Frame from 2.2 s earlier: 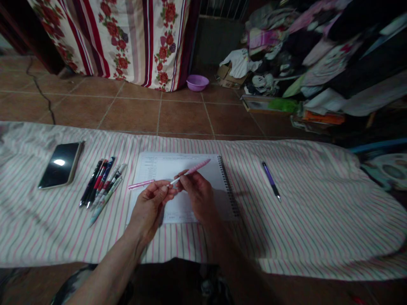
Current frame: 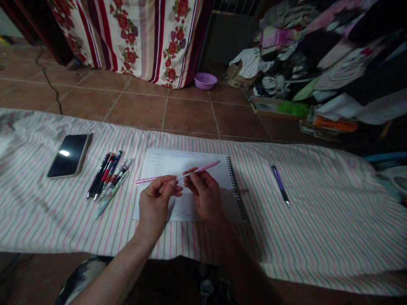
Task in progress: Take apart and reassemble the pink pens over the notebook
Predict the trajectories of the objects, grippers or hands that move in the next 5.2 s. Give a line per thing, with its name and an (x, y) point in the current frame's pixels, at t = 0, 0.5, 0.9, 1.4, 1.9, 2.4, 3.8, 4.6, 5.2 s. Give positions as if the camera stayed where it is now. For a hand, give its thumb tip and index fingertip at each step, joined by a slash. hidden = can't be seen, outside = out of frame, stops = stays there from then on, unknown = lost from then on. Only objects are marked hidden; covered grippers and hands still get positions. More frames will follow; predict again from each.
pink pen grip section with white refill: (200, 169) (199, 170) (200, 171) (200, 171) (203, 170) (207, 169) (209, 174) stops
left hand: (179, 182)/(177, 178) (179, 181)/(175, 178) (180, 180)/(176, 178) (178, 182)/(176, 180) (180, 181)/(177, 179) (183, 180)/(179, 181) (185, 184)/(182, 184) (186, 183)/(183, 184) (185, 183)/(182, 181)

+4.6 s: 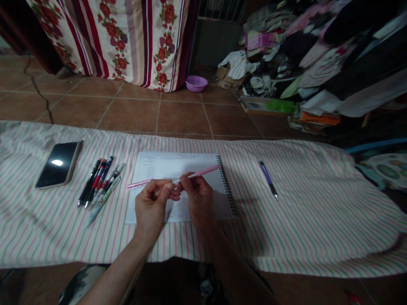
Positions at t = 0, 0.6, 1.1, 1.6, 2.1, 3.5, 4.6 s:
small pink pen plunger: hidden hidden hidden (148, 189) (147, 190) (143, 186) (159, 180)
right hand: (182, 176)/(182, 178) (176, 180)/(177, 178) (177, 178)/(177, 179) (178, 176)/(179, 178) (172, 177)/(174, 178) (173, 175)/(174, 177) (174, 174)/(174, 176)

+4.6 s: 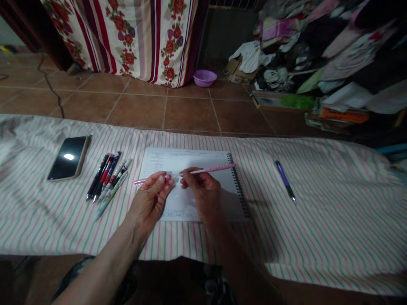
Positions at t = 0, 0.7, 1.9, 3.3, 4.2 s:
left hand: (164, 179)/(164, 174) (166, 180)/(167, 174) (169, 179)/(169, 175) (175, 180)/(173, 176) (175, 181)/(173, 177)
right hand: (184, 172)/(183, 174) (182, 174)/(182, 175) (181, 175)/(183, 174) (179, 177)/(182, 176) (178, 178)/(181, 177)

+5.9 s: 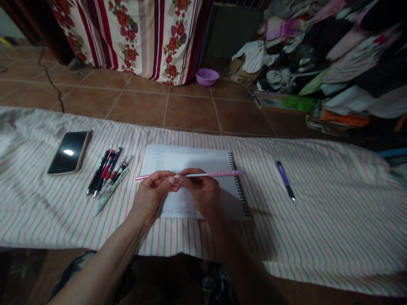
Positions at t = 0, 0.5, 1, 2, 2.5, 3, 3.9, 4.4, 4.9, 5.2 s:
pink pen grip section with white refill: (212, 174) (213, 174) (209, 172) (213, 169) (214, 169) (215, 169) (217, 169) (219, 168) stops
pink pen barrel with clip: (144, 177) (144, 177) (144, 177) (151, 177) (151, 169) (157, 169) (154, 170) (158, 176) (166, 175) (166, 181)
small pink pen plunger: (177, 176) (178, 178) (178, 176) (179, 173) (179, 172) (179, 172) (180, 171) (182, 170) stops
left hand: (178, 178)/(175, 175) (180, 180)/(176, 179) (180, 180)/(175, 181) (150, 177)/(154, 173) (154, 173)/(152, 165) (160, 175)/(154, 154) (150, 171)/(150, 168) (160, 172)/(159, 169) (172, 181)/(170, 172) (171, 177)/(174, 175)
right hand: (179, 177)/(180, 176) (179, 178)/(179, 178) (177, 179)/(179, 178) (183, 172)/(185, 174) (184, 170)/(186, 171) (183, 170)/(186, 171) (185, 170)/(187, 171) (187, 169)/(188, 170) stops

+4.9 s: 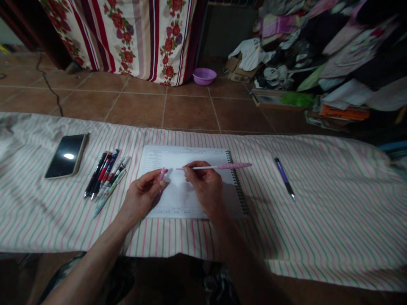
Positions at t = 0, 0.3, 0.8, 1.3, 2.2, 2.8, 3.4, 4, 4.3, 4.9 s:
pink pen grip section with white refill: (218, 167) (217, 167) (217, 167) (214, 167) (208, 172) (205, 169) (205, 173) (203, 170) (200, 187) (201, 171)
pink pen barrel with clip: (162, 175) (161, 181) (166, 182) (167, 178) (166, 182) (166, 181) (166, 181) (167, 181) (166, 181) (163, 185)
left hand: (168, 181)/(166, 172) (167, 177)/(170, 175) (171, 183)/(172, 179) (165, 183)/(169, 177) (167, 184)/(174, 180) (168, 184)/(173, 180) (168, 183)/(173, 180) (171, 184)/(174, 179) (171, 184)/(175, 178) (169, 184)/(166, 180)
right hand: (185, 168)/(187, 168) (185, 168)/(187, 169) (185, 168)/(187, 169) (181, 172)/(184, 173) (176, 178)/(178, 178) (176, 178)/(174, 178) (176, 178)/(180, 178) (175, 177)/(175, 177) (174, 179)/(168, 173) (173, 178)/(163, 176)

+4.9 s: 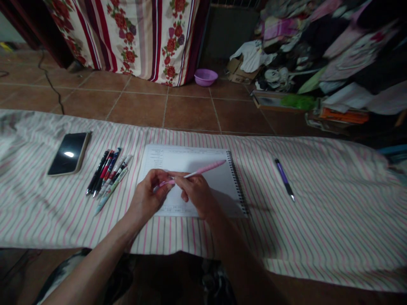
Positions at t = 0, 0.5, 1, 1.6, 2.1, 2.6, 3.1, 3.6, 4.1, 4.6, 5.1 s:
pink pen grip section with white refill: (202, 170) (198, 172) (184, 172) (163, 165) (162, 166) (173, 164) (190, 159) (191, 161) (190, 163) (162, 172) (155, 173)
pink pen barrel with clip: (165, 183) (164, 183) (158, 185) hidden hidden (154, 188) (164, 186) (165, 185) (163, 183) hidden hidden
left hand: (171, 183)/(168, 179) (164, 183)/(163, 179) (175, 177)/(177, 176) (161, 176)/(165, 174) (161, 175)/(162, 176) (157, 193)/(160, 181) (168, 190)/(174, 188) (169, 188)/(175, 186) (170, 184)/(165, 179) (158, 182)/(160, 163) (157, 180)/(160, 170)
right hand: (175, 177)/(165, 175) (169, 175)/(163, 183) (161, 186)/(157, 194) (159, 187)/(159, 196) (155, 183)/(154, 190) (161, 176)/(160, 187) (168, 171)/(162, 180) (171, 174)/(163, 173) (172, 173)/(164, 178) (161, 182)/(157, 186) (152, 183)/(151, 185)

